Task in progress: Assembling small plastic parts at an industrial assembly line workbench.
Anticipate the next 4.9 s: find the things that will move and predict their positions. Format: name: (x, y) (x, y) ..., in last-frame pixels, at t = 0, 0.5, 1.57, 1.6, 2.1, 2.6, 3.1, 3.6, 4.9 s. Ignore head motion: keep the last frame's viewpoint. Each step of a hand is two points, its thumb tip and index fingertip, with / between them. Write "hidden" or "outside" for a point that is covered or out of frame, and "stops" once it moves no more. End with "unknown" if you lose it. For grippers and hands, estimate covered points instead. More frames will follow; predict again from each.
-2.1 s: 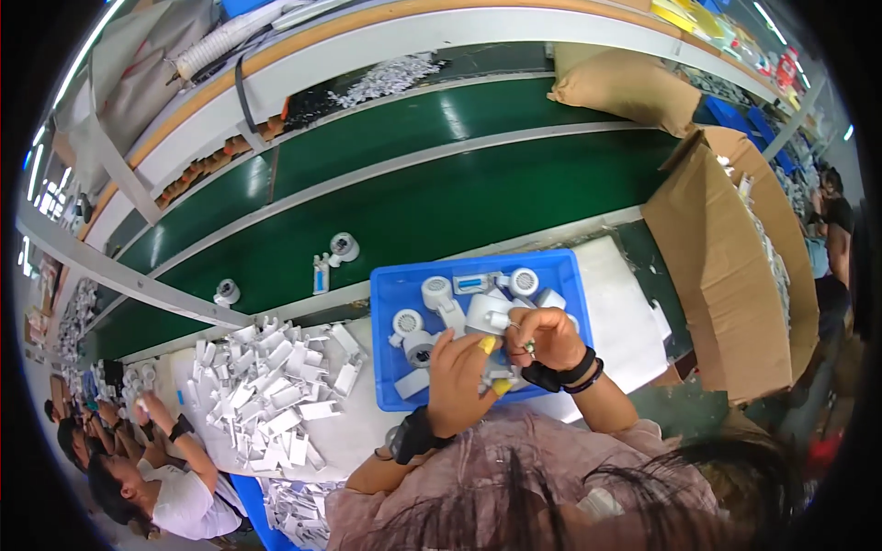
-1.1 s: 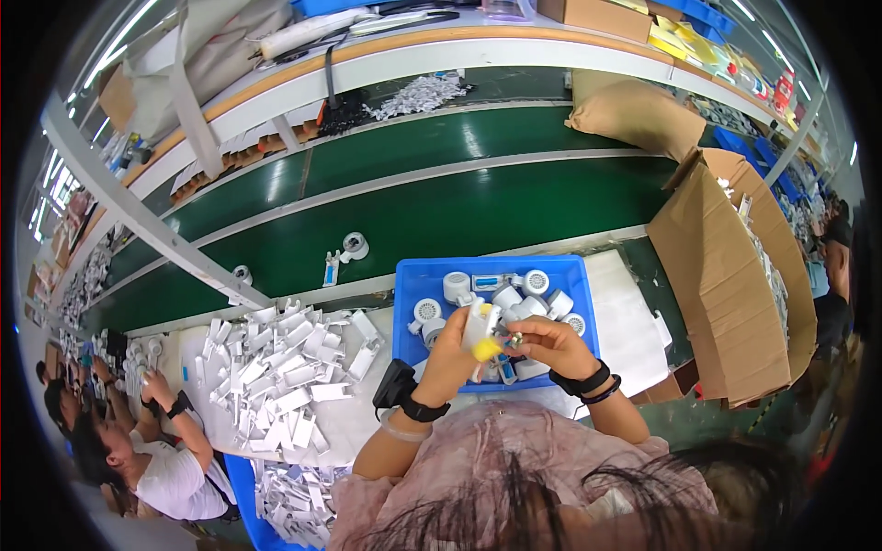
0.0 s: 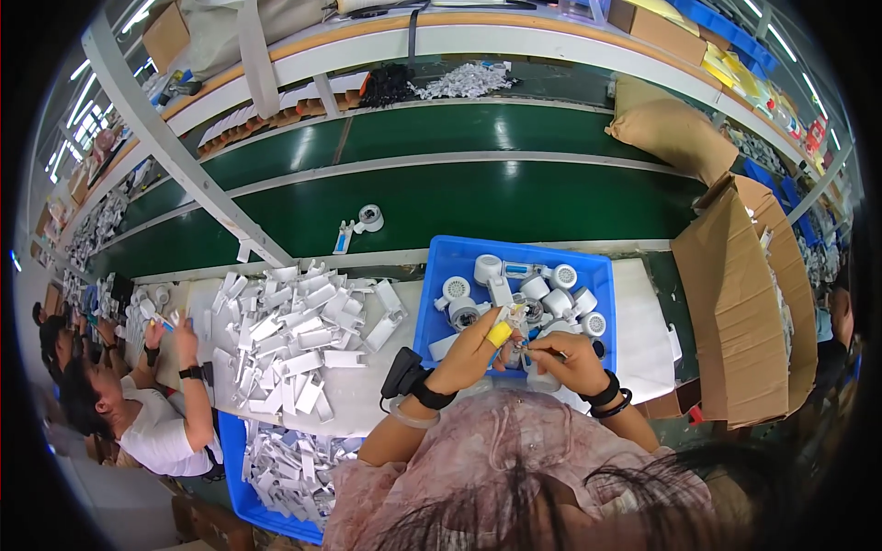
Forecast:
white handheld fan with open handle: (518, 353) (521, 342) (532, 334) (530, 335) (529, 332) (526, 326) (531, 326) (534, 335) (533, 340)
left hand: (505, 329)/(520, 322) (510, 339)/(518, 320) (514, 360)/(524, 331) (515, 361)/(524, 333) (519, 354)/(521, 333) (516, 347)/(522, 329) (513, 353)/(513, 333) (500, 354)/(501, 343) (504, 362)/(506, 347)
right hand: (536, 360)/(532, 354) (539, 342)/(544, 337) (536, 350)/(536, 345) (537, 349)/(537, 345) (536, 349)/(535, 344) (530, 349)/(533, 342) (534, 341)/(530, 316) (533, 348)/(544, 325) (528, 349)/(535, 330)

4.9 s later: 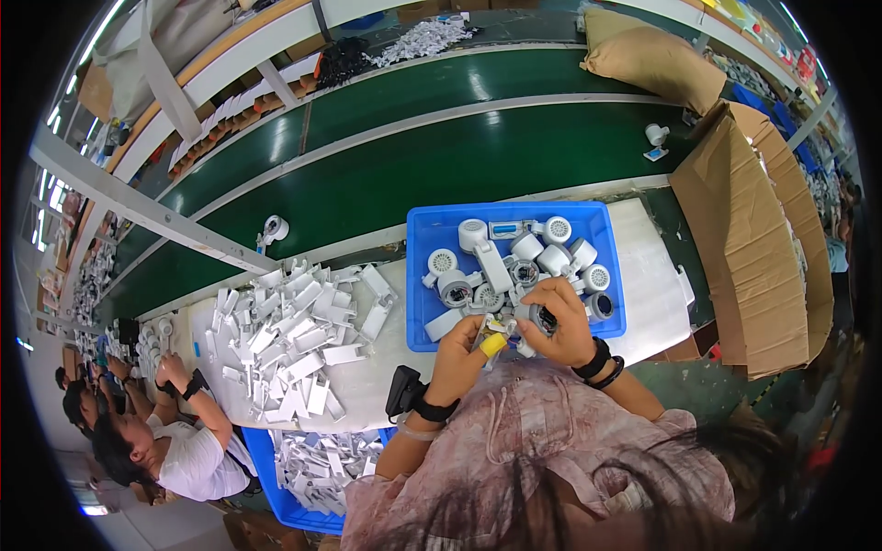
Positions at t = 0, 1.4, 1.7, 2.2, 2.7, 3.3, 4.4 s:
white handheld fan with open handle: (521, 324) (354, 193) stops
white handheld fan with black center: (482, 251) (482, 251) (472, 249) (476, 247) (456, 235) (446, 171) (540, 289)
left hand: (500, 339)/(501, 321) (398, 218)/(382, 200) (479, 271)/(463, 247) (492, 273)/(458, 236) (432, 245)/(462, 244) (431, 172)/(457, 178) (521, 311)/(525, 292)
right hand: (524, 322)/(529, 302) (491, 296)/(507, 256) (494, 312)/(491, 286) (509, 332)/(503, 313) (515, 330)/(510, 315) (522, 322)/(518, 307) (583, 240)/(548, 241)

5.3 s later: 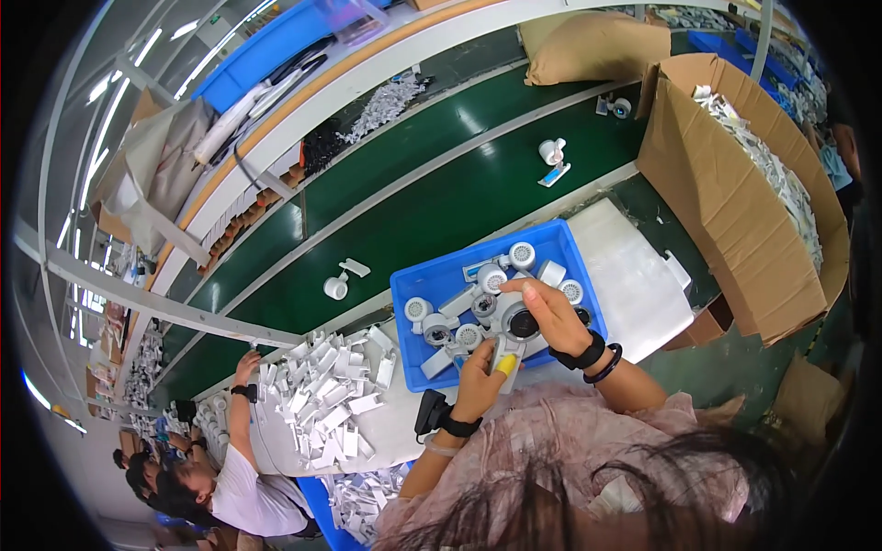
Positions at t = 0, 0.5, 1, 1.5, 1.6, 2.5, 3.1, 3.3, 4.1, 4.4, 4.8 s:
white handheld fan with black center: (513, 340) (551, 310) (550, 300) (542, 288) (535, 284) (404, 235) stops
white handheld fan with black center: (478, 289) (478, 289) (478, 289) (478, 289) (478, 289) (478, 289) (490, 281) (515, 296) (527, 305) stops
left hand: (509, 367)/(509, 340) (533, 345)/(531, 325) (540, 337)/(537, 321) (535, 332)/(533, 318) (529, 329)/(526, 316) (459, 293)/(461, 273) (475, 302)/(470, 283) (492, 306)/(515, 310) (527, 330)/(528, 315) stops
right hand: (529, 288)/(505, 291) (549, 264)/(529, 271) (549, 261)/(532, 270) (543, 253)/(523, 267) (543, 249)/(524, 264) (550, 259)/(544, 260) (537, 285)/(534, 265) (534, 284)/(518, 246) (548, 258)/(527, 263) stops

